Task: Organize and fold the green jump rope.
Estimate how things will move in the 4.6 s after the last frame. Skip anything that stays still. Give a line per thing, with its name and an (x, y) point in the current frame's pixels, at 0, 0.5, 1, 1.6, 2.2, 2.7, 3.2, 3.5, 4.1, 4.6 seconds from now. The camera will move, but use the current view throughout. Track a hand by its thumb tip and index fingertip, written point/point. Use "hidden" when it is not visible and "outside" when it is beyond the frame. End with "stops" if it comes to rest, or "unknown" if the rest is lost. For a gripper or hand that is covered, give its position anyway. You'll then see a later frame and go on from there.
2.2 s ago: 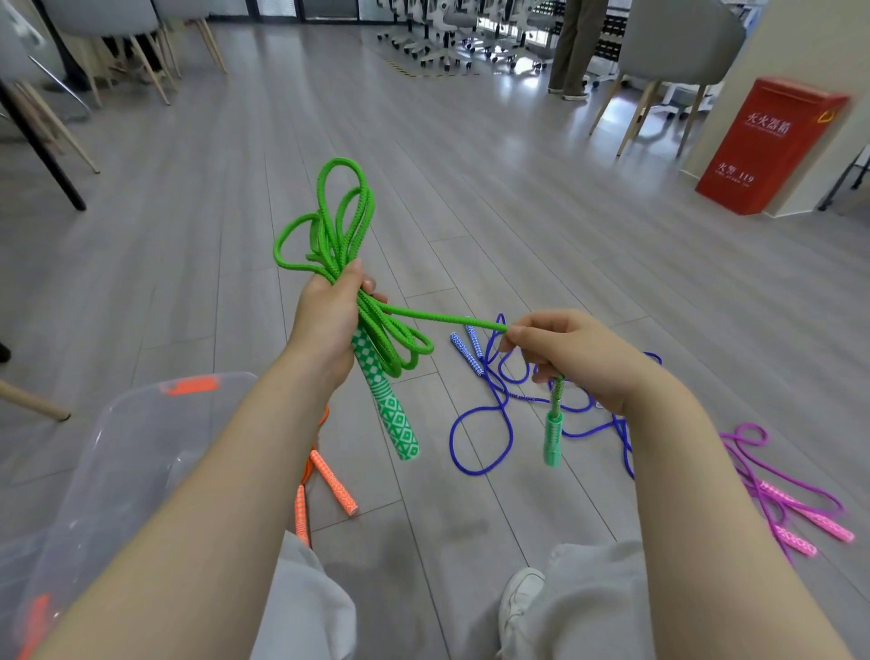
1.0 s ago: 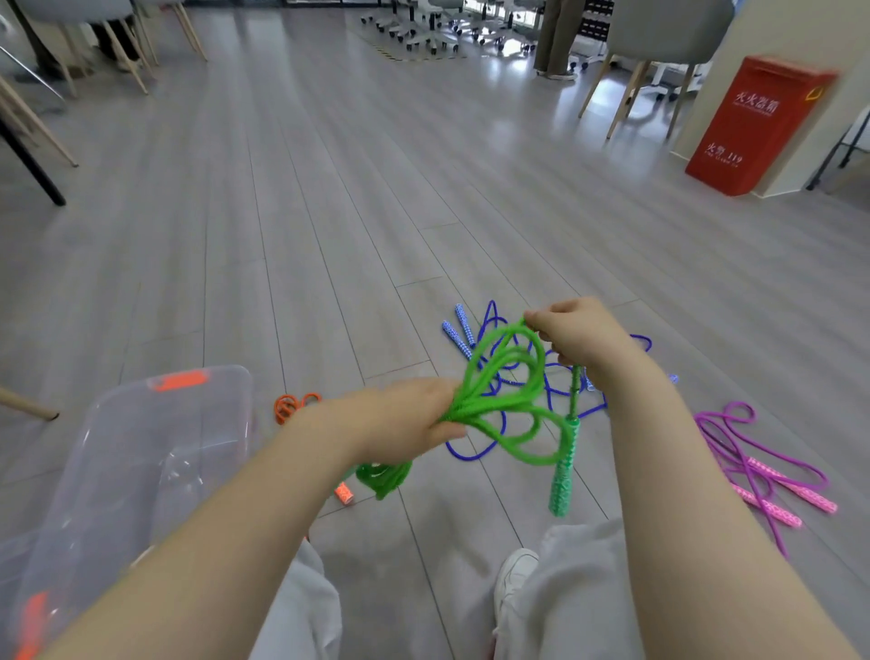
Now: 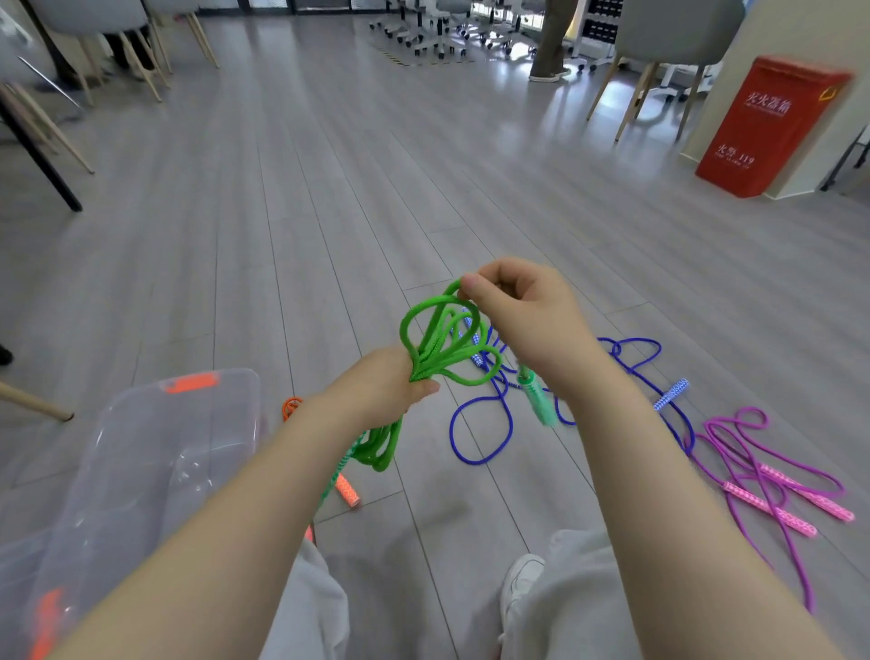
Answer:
green jump rope: (423, 365) (413, 351) (425, 385) (451, 472) (440, 425) (393, 331) (446, 431) (443, 420) (432, 438) (437, 421)
left hand: (437, 380)/(413, 388) (409, 361)/(388, 347) (437, 406)/(434, 391) (447, 480)/(432, 471) (430, 430)/(424, 423) (405, 349)/(401, 347) (425, 431)/(433, 413) (405, 410)/(436, 372) (428, 443)/(416, 415) (440, 435)/(419, 442)
right hand: (464, 275)/(460, 297) (448, 352)/(439, 376) (477, 434)/(479, 442) (461, 384)/(453, 378) (432, 381)/(405, 387) (413, 391)/(405, 399) (452, 431)/(443, 441) (439, 392)/(426, 395) (413, 439)/(441, 438) (434, 436)/(443, 400)

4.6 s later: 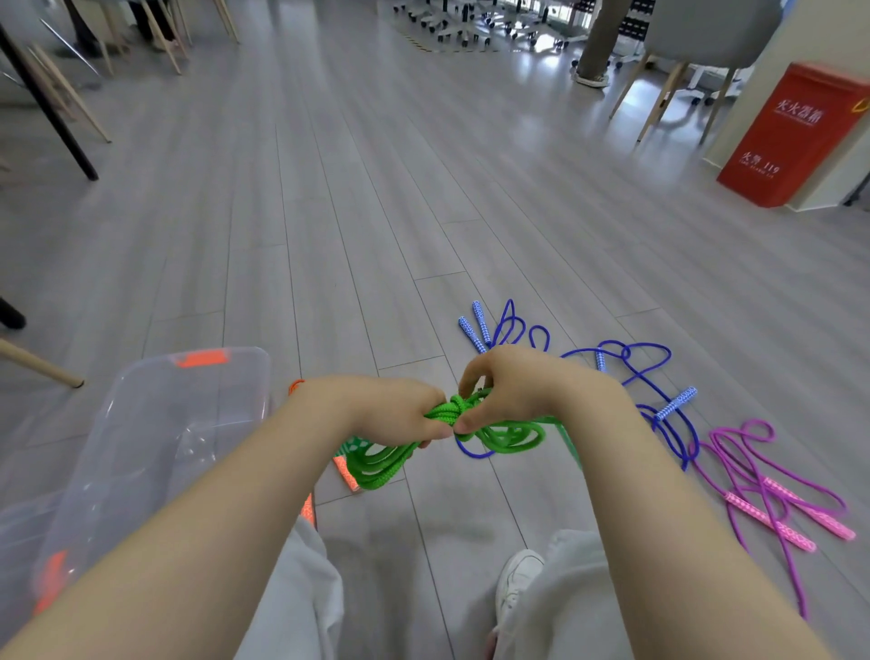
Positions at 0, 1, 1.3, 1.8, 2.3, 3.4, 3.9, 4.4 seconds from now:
green jump rope: (451, 412) (422, 315) (424, 284) (429, 272) (440, 280) (440, 275) (441, 285) (441, 288)
left hand: (455, 427)/(432, 432) (416, 325)/(413, 345) (421, 296)/(431, 313) (426, 290)/(444, 294) (438, 292)/(454, 296) (437, 290)/(451, 287) (443, 300)/(458, 303) (449, 306)/(455, 311)
right hand: (449, 427)/(458, 392) (449, 340)/(443, 343) (442, 330)/(430, 347) (417, 358)/(433, 344) (463, 360)/(449, 359) (448, 343)/(444, 343) (467, 349)/(452, 350) (470, 350)/(455, 348)

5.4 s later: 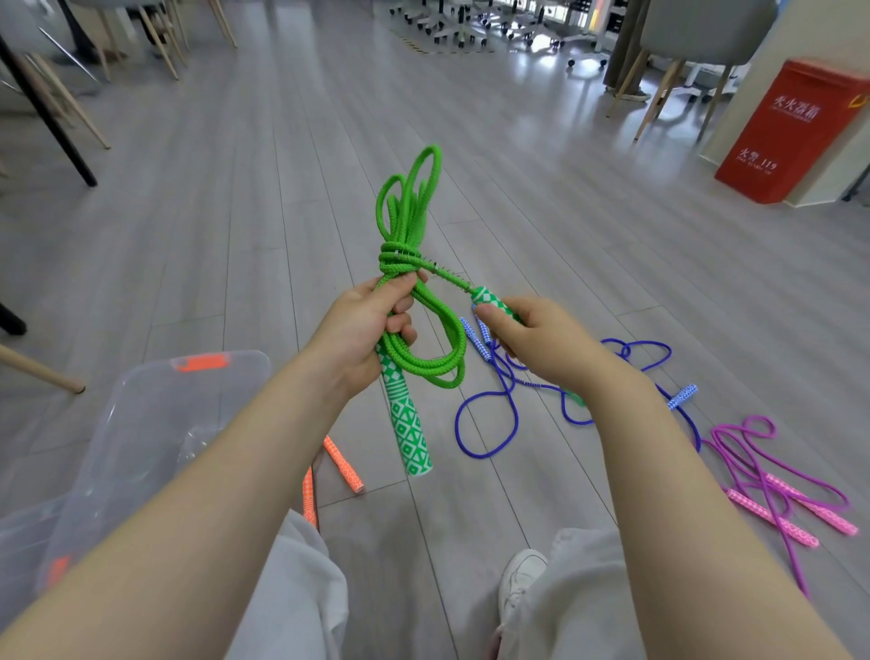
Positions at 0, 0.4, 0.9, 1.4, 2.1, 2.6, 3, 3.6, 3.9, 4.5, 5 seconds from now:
green jump rope: (402, 259) (408, 245) (425, 242) (422, 249) (410, 242) (393, 232) (418, 252) (420, 266) (421, 259) (387, 281) (375, 293)
left hand: (414, 276)/(426, 277) (420, 262)/(438, 265) (438, 263)/(456, 265) (436, 269)/(444, 267) (425, 262)/(427, 265) (411, 251)/(417, 256) (429, 272)/(432, 284) (433, 284)/(435, 297) (430, 280)/(434, 279) (380, 238)/(410, 252) (359, 249)/(364, 258)
right hand: (477, 304)/(498, 336) (479, 319)/(500, 331) (454, 290)/(442, 298) (452, 289)/(427, 304) (436, 371)/(412, 326) (433, 363)/(412, 321) (443, 351)/(449, 262) (462, 333)/(446, 295) (457, 317)/(462, 289) (463, 333)/(467, 331) (450, 342)/(492, 351)

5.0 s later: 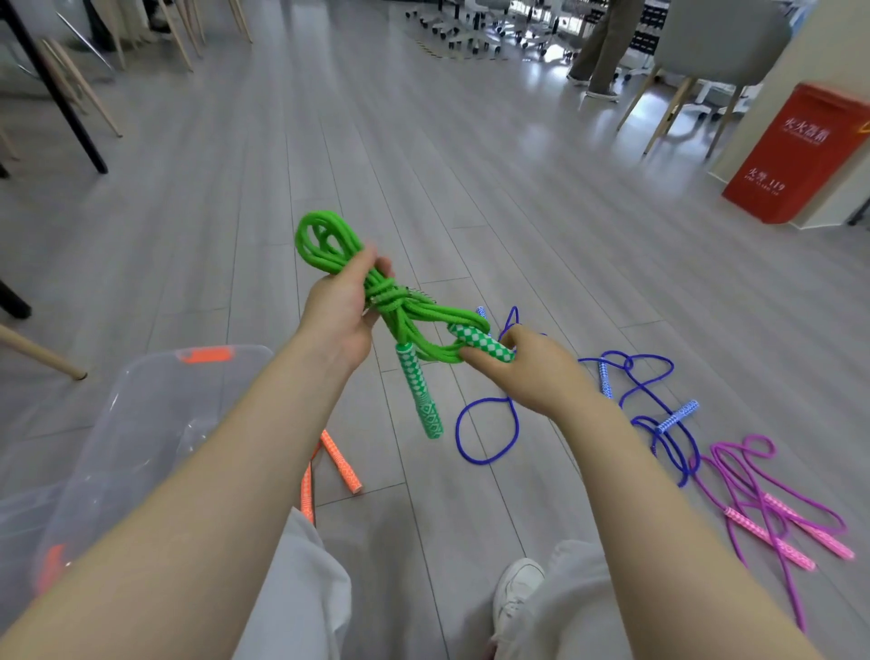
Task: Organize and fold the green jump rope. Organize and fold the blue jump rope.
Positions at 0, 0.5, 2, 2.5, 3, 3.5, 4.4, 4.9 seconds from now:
green jump rope: (390, 295) (374, 299) (425, 325) (474, 310) (412, 348) (339, 417) (322, 429) (319, 433)
blue jump rope: (507, 399) (507, 399) (507, 399) (507, 399) (507, 399) (507, 399) (477, 366) (483, 373)
left hand: (377, 250)/(381, 260) (319, 245)/(339, 268) (426, 264)/(435, 289) (459, 352)/(458, 366) (396, 367)/(394, 368) (340, 424)/(325, 423) (353, 456)/(355, 431) (371, 463)/(379, 444)
right hand: (462, 347)/(502, 359) (484, 336)/(537, 369) (414, 343)/(430, 346) (463, 317)/(454, 320) (403, 353)/(394, 355) (378, 416)/(377, 407) (465, 454)/(467, 440) (456, 473)/(455, 473)

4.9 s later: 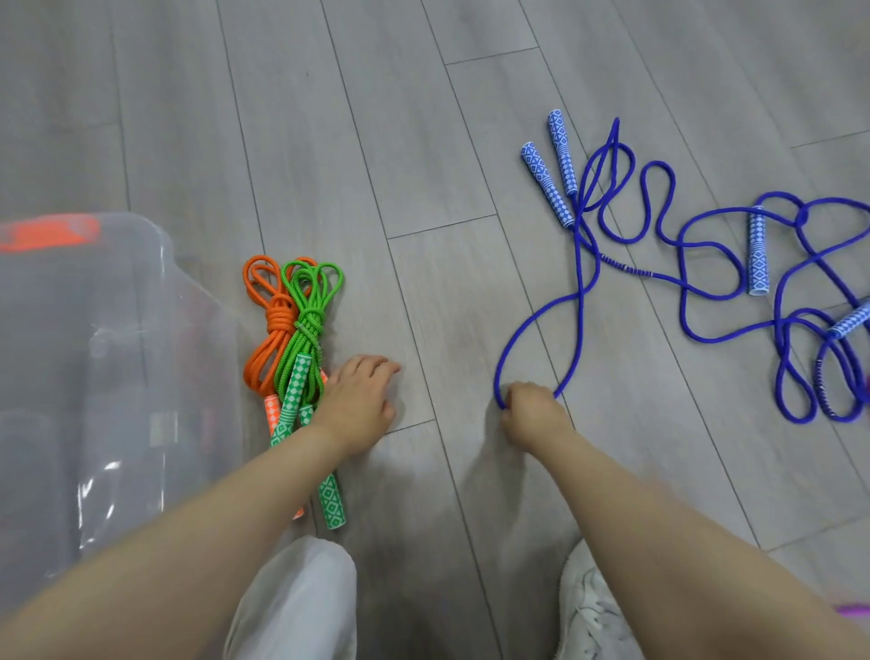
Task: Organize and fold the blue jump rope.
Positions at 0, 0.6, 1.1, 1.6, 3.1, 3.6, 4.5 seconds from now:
blue jump rope: (587, 265) (522, 295) (521, 315) (543, 344) hidden hidden hidden
left hand: (383, 406)/(394, 370) (398, 394)/(405, 369) (400, 410)/(411, 395) (379, 405)/(401, 387) unknown
right hand: (513, 410)/(511, 405) (488, 384)/(479, 374) (507, 361)/(508, 353) (561, 365)/(568, 345) unknown

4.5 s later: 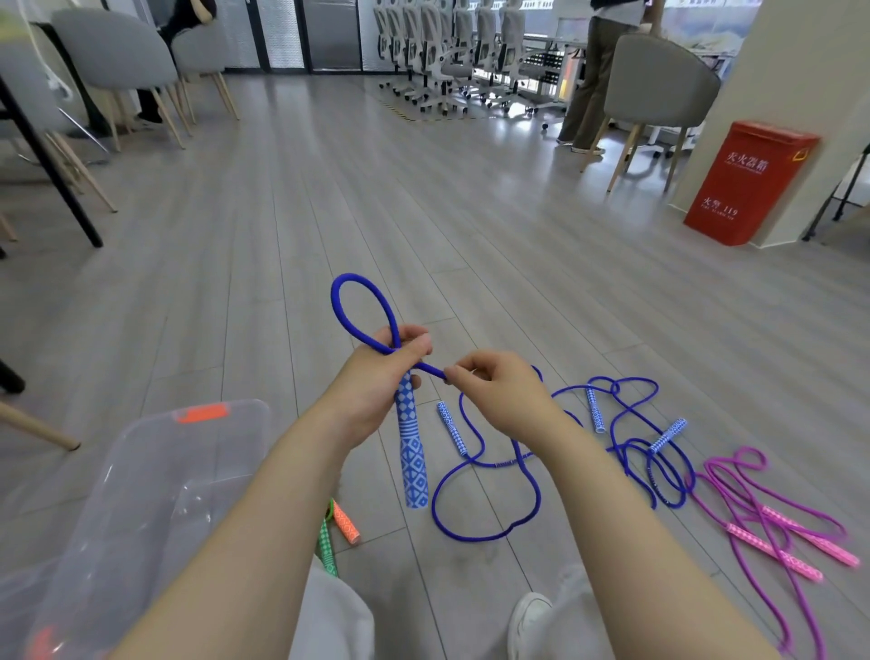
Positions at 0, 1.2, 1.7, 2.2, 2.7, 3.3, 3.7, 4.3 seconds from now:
blue jump rope: (469, 435) (437, 405) (439, 394) (439, 354) (438, 376) (451, 313) (422, 336) (426, 339)
left hand: (424, 337)/(429, 334) (393, 326)/(423, 338) (363, 305)/(381, 317) (350, 311)/(378, 324) (438, 347)/(460, 359) (373, 316)/(388, 340) (406, 330)/(419, 356) (431, 335)/(443, 355)
right hand: (447, 362)/(446, 379) (421, 427)/(441, 433) (440, 392)/(440, 407) (509, 340)/(501, 351) (467, 352)/(452, 361) (559, 290)/(562, 330) (468, 333)/(456, 337) (440, 353)/(441, 351)

